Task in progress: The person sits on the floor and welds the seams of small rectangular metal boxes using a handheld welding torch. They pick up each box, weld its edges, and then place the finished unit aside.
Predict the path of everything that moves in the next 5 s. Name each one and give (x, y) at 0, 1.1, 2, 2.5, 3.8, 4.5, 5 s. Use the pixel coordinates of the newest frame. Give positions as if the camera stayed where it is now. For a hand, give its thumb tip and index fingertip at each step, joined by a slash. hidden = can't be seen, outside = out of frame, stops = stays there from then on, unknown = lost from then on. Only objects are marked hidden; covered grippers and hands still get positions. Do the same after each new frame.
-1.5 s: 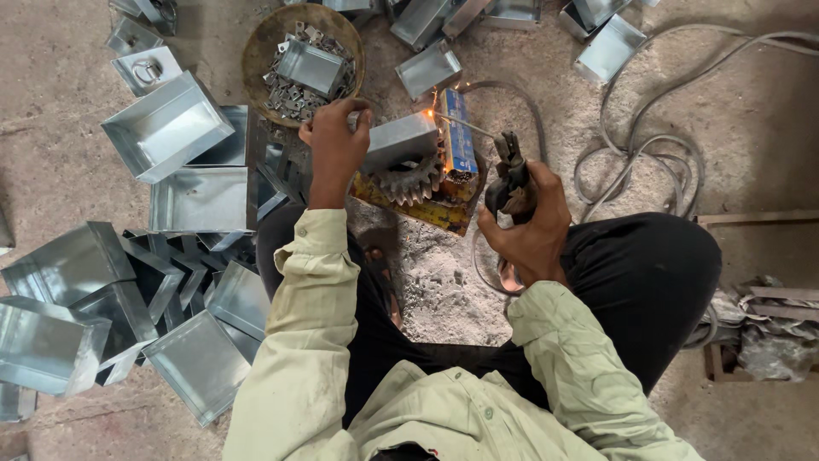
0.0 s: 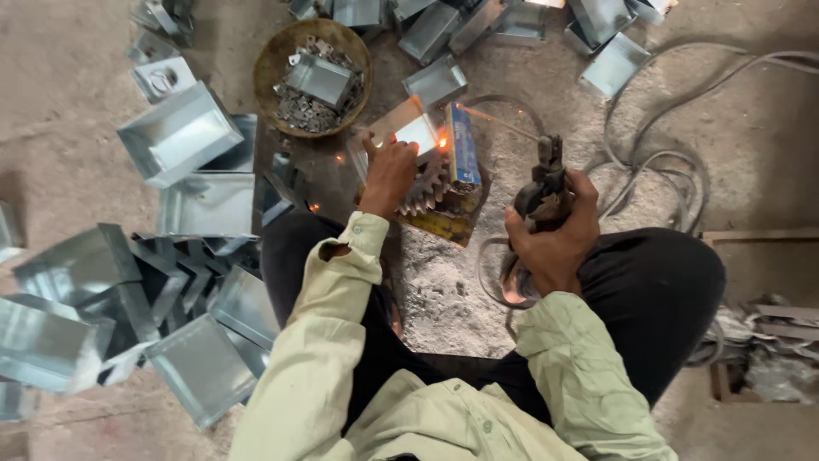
welding electrode holder: (545, 190) (550, 186) (528, 194) (527, 196) (538, 188) (540, 194) (544, 194)
left hand: (406, 160)/(410, 151) (408, 137)/(408, 134) (409, 163)/(409, 143) (408, 163)/(403, 132) (422, 161)/(405, 131) (402, 129)/(389, 136) (406, 130)/(411, 123)
right hand: (509, 206)/(565, 169) (514, 207)/(572, 172) (500, 220)/(546, 179) (501, 221)/(547, 177) (503, 217)/(552, 170) (508, 216)/(561, 175) (512, 216)/(567, 178)

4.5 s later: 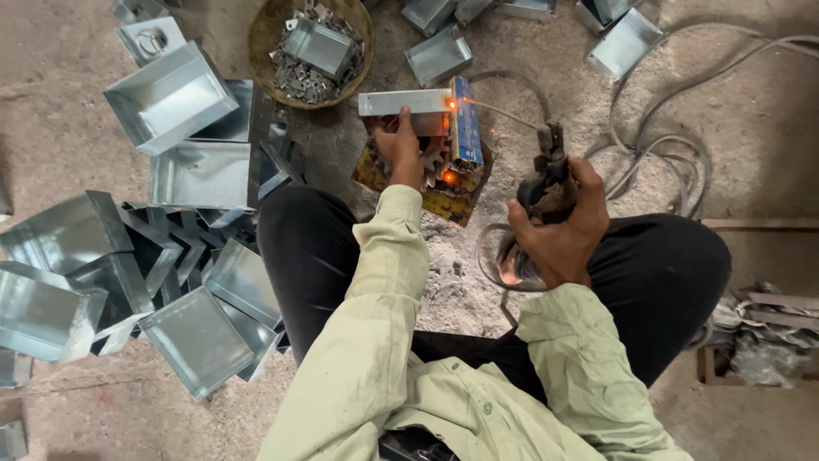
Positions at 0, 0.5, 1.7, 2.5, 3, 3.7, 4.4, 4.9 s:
welding electrode holder: (548, 179) (552, 180) (530, 178) (526, 177) (539, 172) (596, 174) (583, 186) (570, 183)
rectangular sheet metal box: (406, 111) (413, 121) (415, 126) (415, 126) (415, 126) (421, 101) outside outside
left hand: (404, 111)/(391, 118) (408, 112)/(413, 105) (390, 94)/(393, 88) (385, 94)/(390, 89) (389, 100)/(386, 70) (401, 132)/(409, 113) outside (236, 318)/(234, 311)
right hand: (514, 202)/(571, 160) (518, 202)/(577, 163) (500, 205)/(553, 163) (496, 203)/(545, 163) (505, 203)/(550, 161) (550, 192)/(625, 162) (545, 204)/(604, 176) (534, 198)/(592, 171)

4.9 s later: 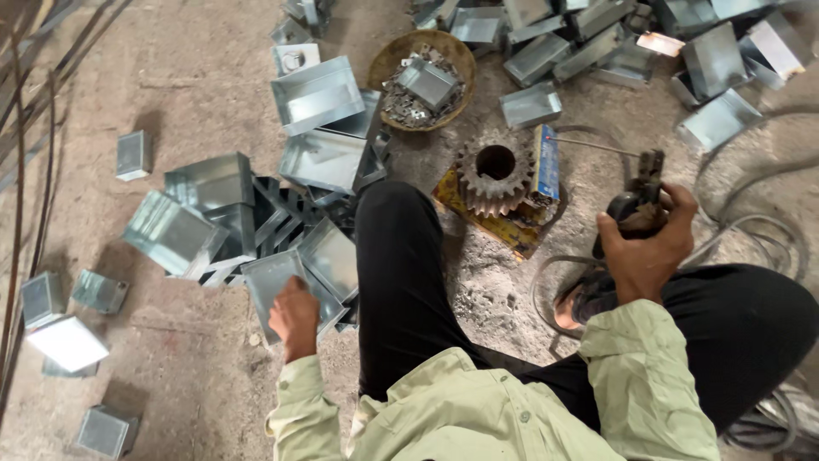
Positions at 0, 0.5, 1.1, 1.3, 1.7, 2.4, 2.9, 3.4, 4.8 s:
welding electrode holder: (639, 202) (653, 200) (652, 197) (617, 194) (600, 190) stops
rectangular sheet metal box: (284, 292) (291, 268) (498, 138) (501, 154) (498, 147) (496, 147) (496, 147) (496, 147) (493, 133)
left hand: (304, 291)/(302, 285) (281, 269)/(277, 265) (493, 155)/(485, 125) (489, 168)/(493, 138) (493, 131)/(488, 108) (483, 109)/(481, 100) (473, 107)/(470, 99) (474, 103)/(472, 97) (485, 137)/(487, 136)
right hand: (602, 214)/(662, 192) (619, 210)/(683, 186) (614, 196)/(656, 185) (581, 205)/(636, 178) (571, 205)/(621, 171) stops

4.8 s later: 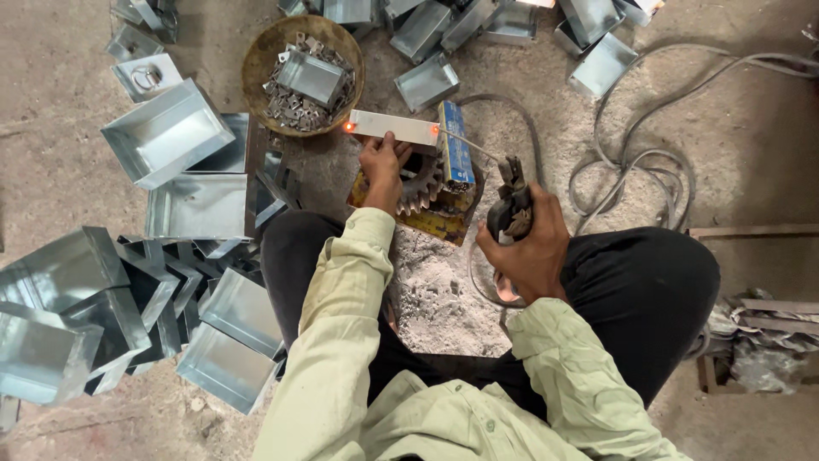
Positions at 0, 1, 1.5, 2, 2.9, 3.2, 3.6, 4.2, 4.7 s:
rectangular sheet metal box: (393, 132) (388, 135) (391, 133) (392, 146) (404, 163) stops
left hand: (388, 133)/(390, 130) (390, 131)/(392, 138) (389, 131)/(392, 136) (398, 175)/(403, 170) (391, 126)/(392, 104) (367, 142)/(369, 123) (339, 131)/(334, 110) (331, 127)/(328, 111) (324, 126)/(320, 108)

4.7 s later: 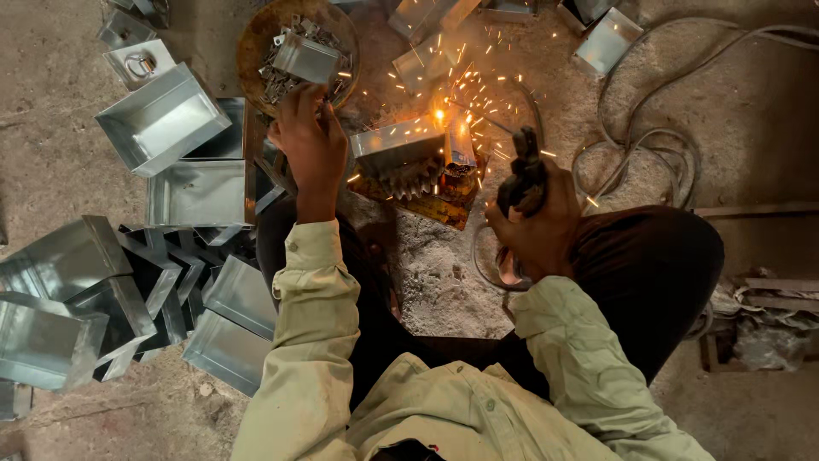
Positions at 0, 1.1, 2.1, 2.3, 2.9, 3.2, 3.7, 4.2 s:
welding electrode holder: (523, 175) (532, 181) (513, 184) (509, 181) (508, 182) (508, 181) (511, 180) (564, 179)
rectangular sheet metal box: (397, 143) (383, 113) (392, 124) (390, 123) (393, 124) (393, 124) (393, 123) (386, 123)
left hand: (326, 106)/(322, 87) (392, 115)/(379, 113) (392, 121)/(400, 127) stops
right hand: (492, 202)/(533, 161) (499, 198)/(544, 165) (485, 207)/(528, 164) (483, 207)/(522, 166) (482, 206)/(522, 165) (483, 205)/(522, 165) (483, 205)/(522, 163) (549, 165)/(557, 168)

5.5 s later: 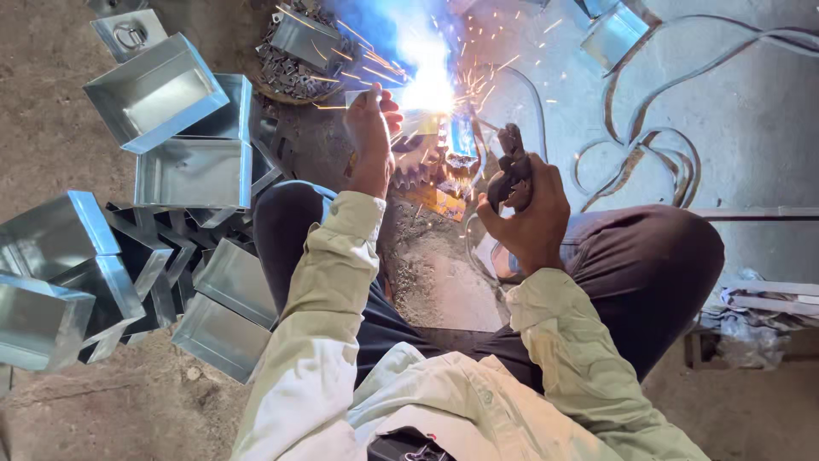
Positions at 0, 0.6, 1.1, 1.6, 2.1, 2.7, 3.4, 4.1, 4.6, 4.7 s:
welding electrode holder: (512, 172) (519, 171) (532, 169) (544, 158) (522, 150) (539, 160) (536, 151) (513, 150) stops
rectangular sheet metal box: (38, 323) (38, 323) (38, 323) (38, 323) (25, 285) (95, 92) (406, 120) (403, 108) stops
left hand: (376, 87)/(388, 97) (377, 103)/(385, 110) (382, 94)/(388, 102) outside (26, 263)/(16, 266) (97, 159)/(96, 142) (375, 120)/(380, 102) (356, 66)/(353, 48) (351, 62)/(345, 43) (350, 62)/(345, 42)
right hand: (484, 197)/(525, 154) (487, 189)/(535, 149) (493, 189)/(539, 157) (508, 186)/(541, 161) (486, 169)/(531, 132) (503, 177)/(550, 143) (498, 167)/(546, 133) (484, 173)/(525, 134) (488, 169)/(531, 128) (488, 171)/(531, 130)

